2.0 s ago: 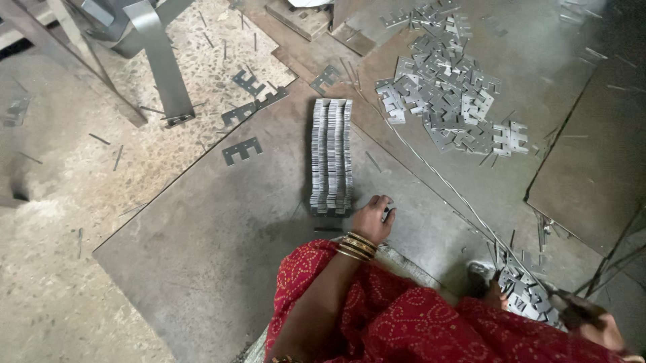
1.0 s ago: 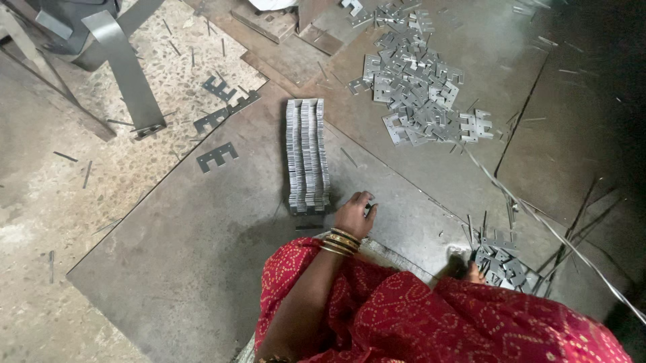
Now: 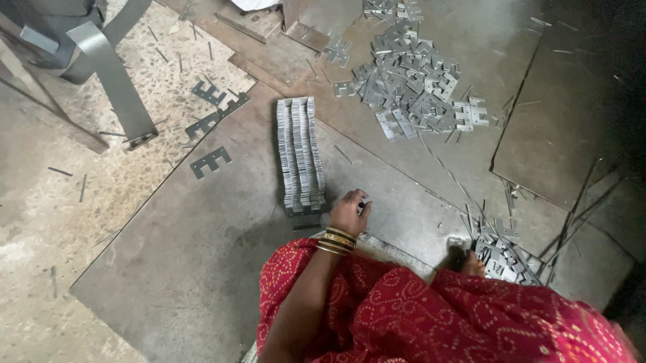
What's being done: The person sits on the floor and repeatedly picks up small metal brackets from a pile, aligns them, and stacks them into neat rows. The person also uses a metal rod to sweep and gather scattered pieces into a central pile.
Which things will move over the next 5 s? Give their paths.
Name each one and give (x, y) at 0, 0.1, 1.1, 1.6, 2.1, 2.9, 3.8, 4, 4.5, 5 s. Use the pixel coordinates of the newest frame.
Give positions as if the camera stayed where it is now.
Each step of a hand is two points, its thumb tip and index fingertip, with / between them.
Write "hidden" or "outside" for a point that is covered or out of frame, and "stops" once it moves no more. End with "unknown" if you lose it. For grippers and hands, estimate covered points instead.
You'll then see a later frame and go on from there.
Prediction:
long twisted metal rod: (469, 197) (457, 190) (443, 83) (467, 149) (410, 48) (405, 102) (426, 159) (406, 112) (453, 189) (447, 177)
pile of loose E-shaped metal brackets: (412, 83) (416, 84) (423, 86) (416, 89) (417, 88) (414, 87) (419, 94) (424, 91) (414, 95) (419, 94)
right hand: (480, 248)/(481, 246) (473, 244)/(474, 247) (496, 156)/(483, 141) (528, 242)/(521, 242) (461, 123)/(451, 110) (476, 183)/(466, 167) (478, 240)/(477, 226) (488, 204)/(480, 192) (463, 253)/(470, 242) (465, 250)/(469, 240)

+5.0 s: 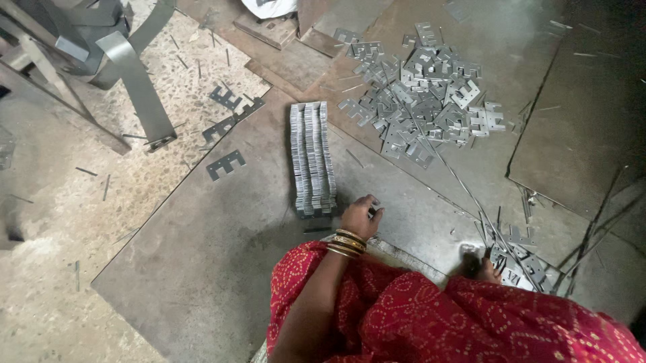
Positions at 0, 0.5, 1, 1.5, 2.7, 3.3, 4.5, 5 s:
long twisted metal rod: (459, 182) (429, 134) (463, 220) (490, 239) (480, 209) (509, 95) (494, 201) (565, 186)
pile of loose E-shaped metal brackets: (429, 99) (429, 102) (431, 113) (438, 135) stops
left hand: (382, 210)/(376, 204) (381, 211)/(374, 205) (387, 214)/(380, 209) (388, 213)/(382, 207) (394, 216)/(387, 208) (391, 216)/(383, 208) (394, 221)/(386, 212) (392, 214)/(386, 206)
right hand: (477, 256)/(482, 246) (505, 232)/(501, 219) (482, 256)/(489, 257) (487, 249)/(486, 256) (490, 262)/(482, 272) (547, 175)/(539, 160) (488, 256)/(487, 258) (541, 306)/(547, 302)

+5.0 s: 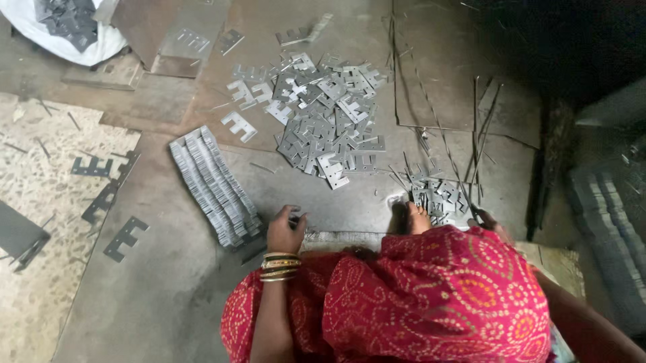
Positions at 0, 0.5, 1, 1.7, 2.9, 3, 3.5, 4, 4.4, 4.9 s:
U-shaped two-pronged metal rod: (480, 136) (490, 123) (510, 119) (402, 100) (353, 130) (350, 102) (303, 84) (261, 56) (274, 108) (278, 151)
pile of loose E-shaped metal brackets: (323, 116) (323, 116) (323, 116) (323, 116) (315, 143) (321, 142) (314, 142) (319, 148) (308, 147) (304, 149)
left hand: (306, 215)/(298, 209) (302, 216)/(295, 211) (304, 215)/(296, 212) (304, 218)/(296, 213) (309, 221)/(302, 217) (310, 222)/(304, 218) (317, 208)/(313, 206) (312, 211)/(306, 208) (307, 214)/(302, 210) (293, 207)/(264, 198)
right hand: (463, 224)/(466, 216) (477, 171)/(487, 168) (500, 161)/(516, 164) (411, 158)/(411, 137) (383, 189)/(385, 169) (379, 164)/(381, 145) (343, 146)/(345, 130) (306, 101)/(306, 82) (343, 150)/(340, 135) (355, 174)/(347, 157)

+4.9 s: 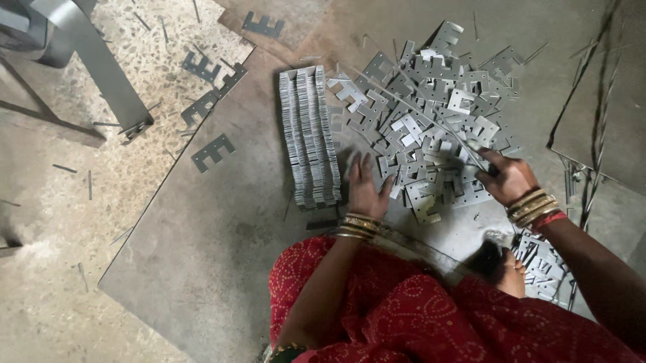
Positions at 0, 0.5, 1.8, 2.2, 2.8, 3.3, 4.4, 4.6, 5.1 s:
U-shaped two-pronged metal rod: (424, 116) (452, 147) (489, 173) (473, 94) (541, 97) (570, 150) (638, 171) stops
pile of loose E-shaped metal brackets: (434, 121) (436, 128) (440, 130) (442, 126) (445, 142) (458, 131) stops
left hand: (391, 177)/(367, 155) (383, 160)/(345, 140) (416, 208)/(391, 183) (410, 217)/(391, 199) (416, 207)/(400, 193) (428, 205)/(415, 193) (406, 191)/(408, 190) (387, 179)/(402, 191) (391, 184)/(397, 189)
right hand: (477, 173)/(477, 150) (519, 208)/(520, 188) (556, 227)/(559, 206) (492, 169)/(503, 153) (532, 180)/(554, 162) (552, 230)/(571, 217) (466, 174)/(470, 161) (429, 194)/(440, 172) (470, 179)/(489, 157)

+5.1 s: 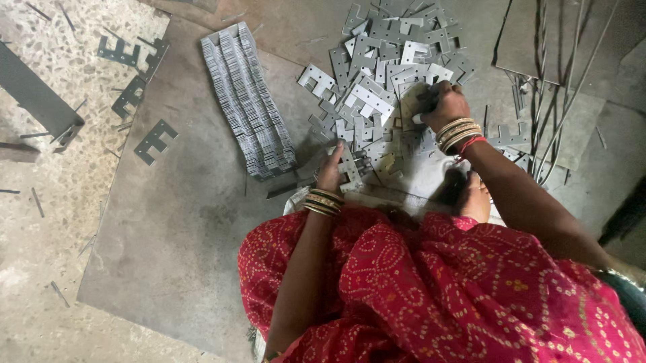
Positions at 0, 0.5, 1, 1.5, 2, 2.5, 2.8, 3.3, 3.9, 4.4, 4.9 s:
small stack of E-shaped metal brackets: (348, 169) (355, 167) (349, 162) (349, 166) (345, 162) (339, 159) (345, 158) (345, 161) (336, 159) (337, 162) (329, 152)
left hand: (338, 143)/(349, 146) (336, 137)/(356, 143) (336, 140)/(341, 135) (339, 144)/(342, 140) (333, 145)/(331, 137) (332, 145)/(335, 141) (318, 142)/(341, 137) (338, 147)/(341, 146) (311, 138)/(335, 135) (303, 138)/(330, 134) (302, 137)/(330, 131)
right hand: (421, 120)/(438, 92) (401, 120)/(393, 93) (427, 105)/(435, 93) (449, 86)/(459, 53) (404, 148)/(398, 142) (405, 106)/(414, 95) (368, 141)/(372, 123) (415, 98)/(418, 69) (366, 122)/(374, 89) (376, 137)/(374, 114) (391, 157)/(395, 144)

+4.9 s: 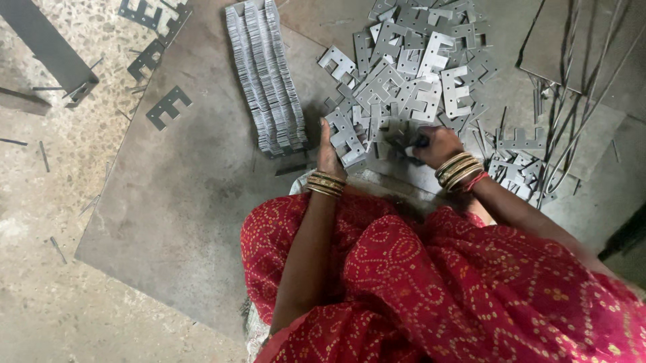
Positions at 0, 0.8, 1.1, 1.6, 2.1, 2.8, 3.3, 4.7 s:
small stack of E-shaped metal brackets: (345, 138) (345, 139) (354, 142) (349, 144) (353, 145) (351, 144) (350, 146) (361, 147)
left hand: (320, 120)/(348, 117) (320, 120)/(345, 120) (327, 119)/(356, 122) (326, 124)/(349, 123) (339, 122)/(344, 119) (328, 117)/(349, 118) (321, 120)/(355, 120) (363, 141)/(356, 129)
right hand: (409, 149)/(413, 137) (410, 134)/(412, 129) (406, 136)/(388, 118) (397, 139)/(388, 104) (397, 123)/(385, 121) (405, 154)/(406, 137) (397, 148)/(395, 124) (389, 146)/(382, 134)

